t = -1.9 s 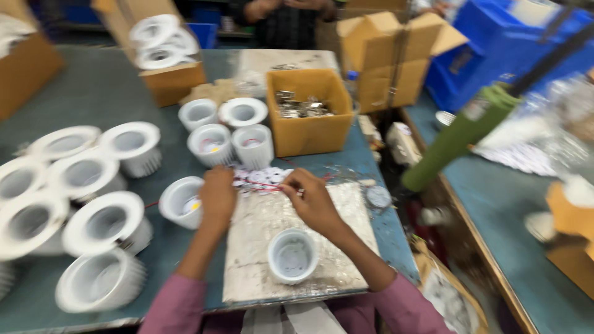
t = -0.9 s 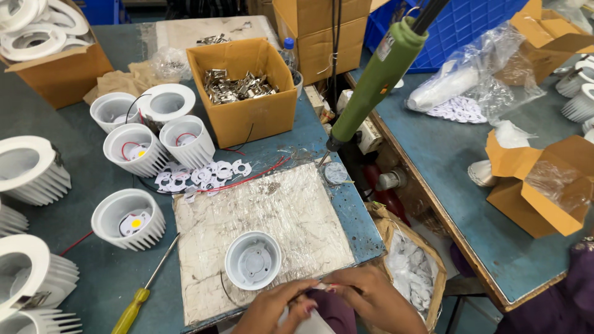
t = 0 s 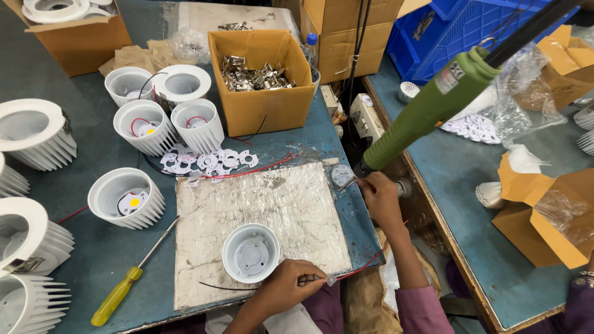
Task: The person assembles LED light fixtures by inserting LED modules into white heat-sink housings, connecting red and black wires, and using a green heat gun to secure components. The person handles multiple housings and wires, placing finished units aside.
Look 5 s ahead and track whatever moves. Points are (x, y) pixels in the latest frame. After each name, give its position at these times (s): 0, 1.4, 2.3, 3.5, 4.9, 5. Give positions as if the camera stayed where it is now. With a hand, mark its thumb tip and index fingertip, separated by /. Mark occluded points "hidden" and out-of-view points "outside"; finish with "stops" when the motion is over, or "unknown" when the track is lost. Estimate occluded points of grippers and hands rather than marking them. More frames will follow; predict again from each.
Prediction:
LED chip with red and black wires: (331, 279) (330, 280) (329, 279) (330, 236) (323, 240) (323, 241)
small paste applicator stick: (353, 182) (354, 182) (355, 184) (356, 205) (321, 253) (321, 254)
left hand: (321, 285)/(323, 279) (320, 285)/(323, 281) (320, 284)/(322, 281) (322, 244)/(326, 240) (318, 248)/(322, 243) (318, 248)/(322, 245)
right hand: (362, 183)/(359, 178) (363, 184)/(363, 181) (363, 183)/(363, 188) (375, 207)/(369, 206) (331, 269)/(333, 262) (332, 272)/(334, 265)

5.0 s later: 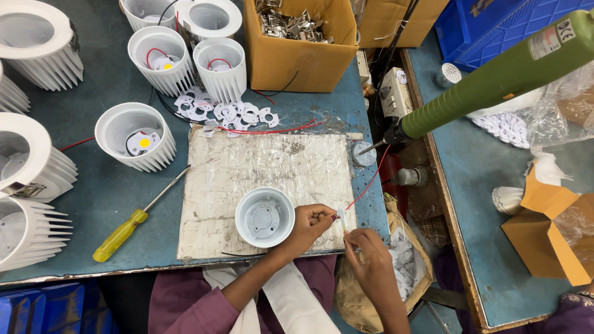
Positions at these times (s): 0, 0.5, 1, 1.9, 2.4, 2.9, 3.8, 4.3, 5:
small paste applicator stick: (344, 225) (352, 230) (355, 222) (368, 218) (387, 157) (379, 156) (375, 164) (382, 158) (375, 149)
right hand: (346, 245)/(349, 238) (359, 248)/(360, 241) (368, 233)/(364, 228) (384, 230)/(380, 225) (403, 161)/(398, 153) (393, 156)/(385, 149) (390, 169)/(387, 162) (395, 161)/(392, 155) (385, 161)/(378, 151)

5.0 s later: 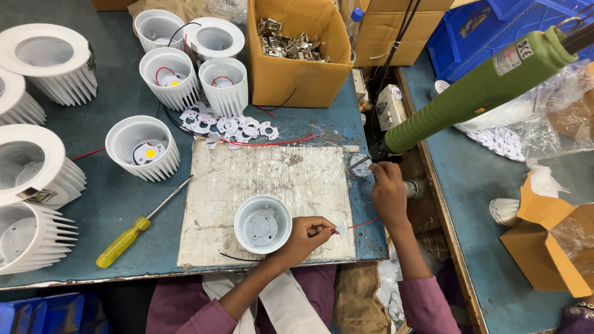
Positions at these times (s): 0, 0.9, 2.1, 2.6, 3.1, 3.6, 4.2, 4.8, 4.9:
LED chip with red and black wires: (341, 228) (339, 231) (340, 226) (339, 227) (338, 227) (338, 227) (339, 226) (342, 246) (350, 258)
small paste applicator stick: (369, 164) (369, 167) (357, 214) (341, 230) (332, 237) (332, 241) (372, 218) (365, 188) (365, 188)
left hand: (331, 231)/(335, 232) (329, 233)/(333, 234) (329, 232)/(335, 231) (329, 233)/(335, 229) (328, 232)/(334, 230) (328, 232)/(335, 231) (328, 232)/(334, 230) (331, 250)/(339, 249) (336, 264)/(343, 263)
right hand: (379, 176)/(372, 166) (380, 166)/(373, 161) (378, 220)/(374, 211) (362, 245)/(363, 233) (347, 256)/(348, 247) (346, 265)/(347, 254) (380, 229)/(378, 222) (367, 221)/(364, 207) (355, 259)/(348, 230)

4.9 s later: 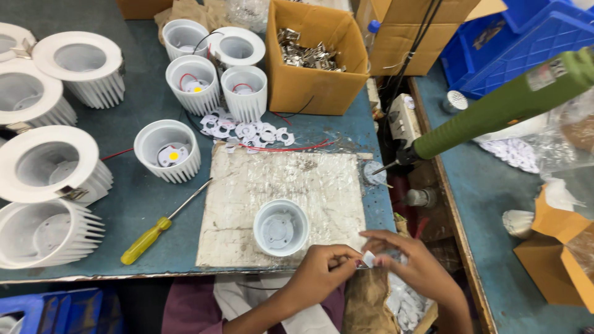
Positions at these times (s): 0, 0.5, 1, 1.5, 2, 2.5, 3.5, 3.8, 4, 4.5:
white ribbed heat-sink housing: (280, 227) (280, 227) (280, 227) (280, 227) (296, 227) (294, 226) (299, 241) (299, 240) (307, 244) (309, 245)
LED chip with red and black wires: (368, 259) (307, 232) (291, 226) (292, 228) (292, 227) (292, 227) (290, 243) (290, 242) (296, 245) (298, 246)
white plastic LED holder ring: hidden hidden hidden hidden (295, 139) (296, 136) (291, 245) (291, 244) (293, 246) (298, 251)
left hand: (355, 264)/(362, 264) (289, 240)/(300, 229) (286, 219)/(279, 218) (291, 301)/(287, 282) (300, 263)/(273, 205) (298, 259)/(272, 205) (300, 268)/(273, 221) (289, 309)/(279, 294) (295, 259)/(304, 236) (298, 238)/(299, 222)
right hand: (374, 261)/(367, 232) (337, 248)/(310, 232) (318, 241)/(294, 223) (317, 243)/(293, 229) (303, 146)/(289, 132) (310, 131)/(307, 129) (311, 273)/(320, 224) (287, 274)/(303, 216) stops

